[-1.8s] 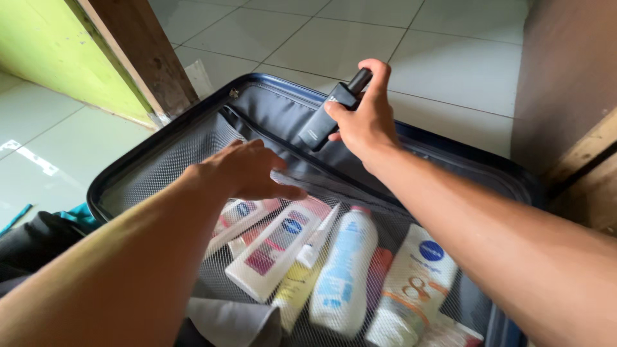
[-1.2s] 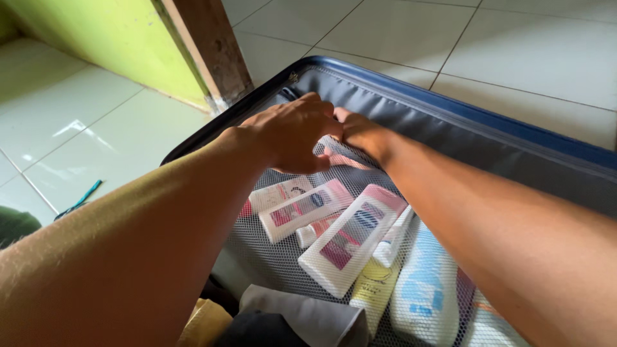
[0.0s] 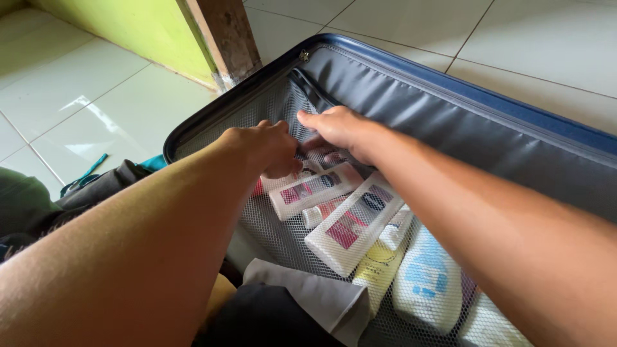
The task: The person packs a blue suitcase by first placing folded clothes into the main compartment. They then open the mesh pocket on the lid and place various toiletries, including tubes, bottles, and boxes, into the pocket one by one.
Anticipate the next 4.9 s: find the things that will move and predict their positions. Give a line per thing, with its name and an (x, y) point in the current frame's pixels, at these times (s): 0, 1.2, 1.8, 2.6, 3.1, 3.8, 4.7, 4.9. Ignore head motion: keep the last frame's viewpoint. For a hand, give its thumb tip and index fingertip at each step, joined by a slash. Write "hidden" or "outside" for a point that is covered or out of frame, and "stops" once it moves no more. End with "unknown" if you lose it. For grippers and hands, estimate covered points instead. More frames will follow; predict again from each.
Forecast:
small dark glass bottle: hidden hidden outside outside hidden (480, 133) (326, 179) (306, 185)
zippered mesh suitcase pocket: (342, 212) outside outside outside outside (352, 214) (341, 217) (334, 213)
left hand: (302, 172)/(295, 157) outside outside outside unknown
right hand: (299, 115)/(305, 134) outside outside outside outside (476, 105)/(510, 101) (352, 141)/(336, 132) (346, 148)/(335, 148)

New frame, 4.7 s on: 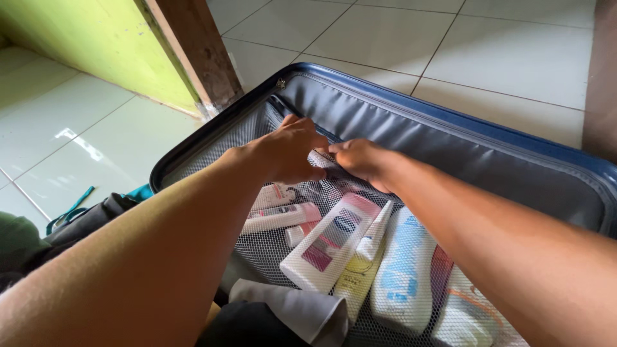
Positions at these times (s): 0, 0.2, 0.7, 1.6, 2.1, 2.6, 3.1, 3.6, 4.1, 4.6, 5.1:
small dark glass bottle: (311, 189) (293, 195) stops
white and orange bottle: outside outside outside outside outside outside outside outside (451, 81) (420, 45) (414, 87)
left hand: (327, 180)/(329, 152) (323, 180)/(315, 145) (340, 202)/(319, 187) (379, 219)/(370, 192) (559, 285)/(534, 271) outside outside outside (447, 224)/(362, 129) (442, 119)/(377, 119) (359, 188)/(348, 149)
right hand: (338, 159)/(322, 151) (333, 166)/(322, 166) (321, 154)/(328, 192) (398, 172)/(408, 168) outside/(608, 201) outside outside unknown

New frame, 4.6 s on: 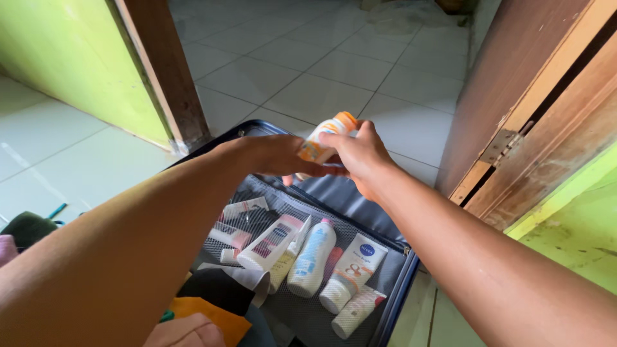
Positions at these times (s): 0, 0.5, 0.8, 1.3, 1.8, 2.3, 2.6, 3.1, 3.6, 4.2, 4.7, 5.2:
white and orange bottle: (326, 141) (328, 154) (322, 149) (321, 153) (275, 217) (263, 221) (256, 223) stops
zippered mesh suitcase pocket: (280, 246) (280, 246) (280, 246) (280, 246) (280, 237) (286, 246) (269, 229) (269, 229) (277, 233) (273, 234) (275, 230) (273, 221)
left hand: (325, 175)/(305, 171) (298, 209)/(295, 186) (293, 215)/(294, 198) (316, 203)/(303, 198) (301, 201)/(299, 185) (296, 224)/(291, 209) (340, 233)/(356, 216) (413, 251)/(409, 243) (411, 245)/(401, 229) (391, 230)/(388, 225) (395, 229)/(389, 233) (338, 201)/(331, 195)
right hand: (320, 135)/(342, 125) (326, 145)/(343, 129) (321, 141)/(335, 126) (321, 148)/(334, 132) (304, 191)/(299, 200) (293, 196)/(290, 202) (358, 208)/(365, 203) (414, 222)/(411, 214) (405, 221)/(406, 216) (394, 226)/(393, 226) (390, 242)/(398, 229) (406, 242)/(406, 235)

